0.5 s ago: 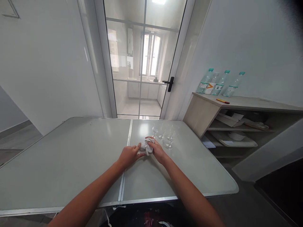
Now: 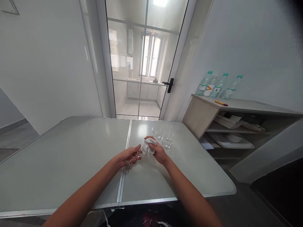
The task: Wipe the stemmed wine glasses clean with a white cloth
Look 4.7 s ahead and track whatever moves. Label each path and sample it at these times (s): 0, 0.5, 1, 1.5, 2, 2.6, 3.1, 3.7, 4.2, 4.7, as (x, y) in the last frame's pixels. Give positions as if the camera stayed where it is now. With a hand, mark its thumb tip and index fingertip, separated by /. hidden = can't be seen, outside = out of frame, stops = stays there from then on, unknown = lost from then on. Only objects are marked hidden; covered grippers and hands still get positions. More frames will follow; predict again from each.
clear stemmed wine glass: (139, 153) (141, 151) (141, 150) (143, 151) (143, 143) (142, 151) (144, 143) (141, 143) (138, 148) (137, 147)
white cloth: (150, 146) (148, 149) (151, 143) (145, 148) (149, 144) (146, 148) (149, 141) (142, 151) (144, 156) (142, 153)
left hand: (142, 145)/(142, 155) (145, 156)/(142, 147) (142, 148)/(142, 151) (140, 154)/(141, 153) (140, 144)/(136, 146) (142, 155)/(141, 153) (143, 148)/(140, 145) (141, 146)/(138, 148) (137, 144)/(139, 138) (139, 145)/(137, 137)
right hand: (150, 144)/(147, 140) (147, 143)/(145, 140) (151, 140)/(150, 137) (146, 149)/(145, 150) (152, 139)/(147, 140) (144, 148)/(142, 148) (154, 137)/(150, 138) (141, 148)/(139, 146) (140, 153)/(138, 151) (138, 153)/(140, 152)

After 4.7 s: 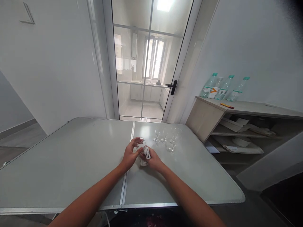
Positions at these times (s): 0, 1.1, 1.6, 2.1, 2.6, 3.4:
clear stemmed wine glass: (141, 149) (141, 149) (140, 148) (144, 146) (158, 144) (160, 144)
white cloth: (145, 155) (146, 156) (148, 156) (145, 159) (159, 150) hidden
left hand: (142, 147)/(141, 139) (143, 151)/(139, 139) (143, 148)/(139, 138) (146, 151)/(139, 136) (145, 149)/(142, 142) (161, 135)/(160, 130)
right hand: (141, 155)/(143, 154) (143, 153)/(143, 154) (146, 157)/(143, 152) (148, 163)/(143, 157) (159, 155)/(159, 151) unknown

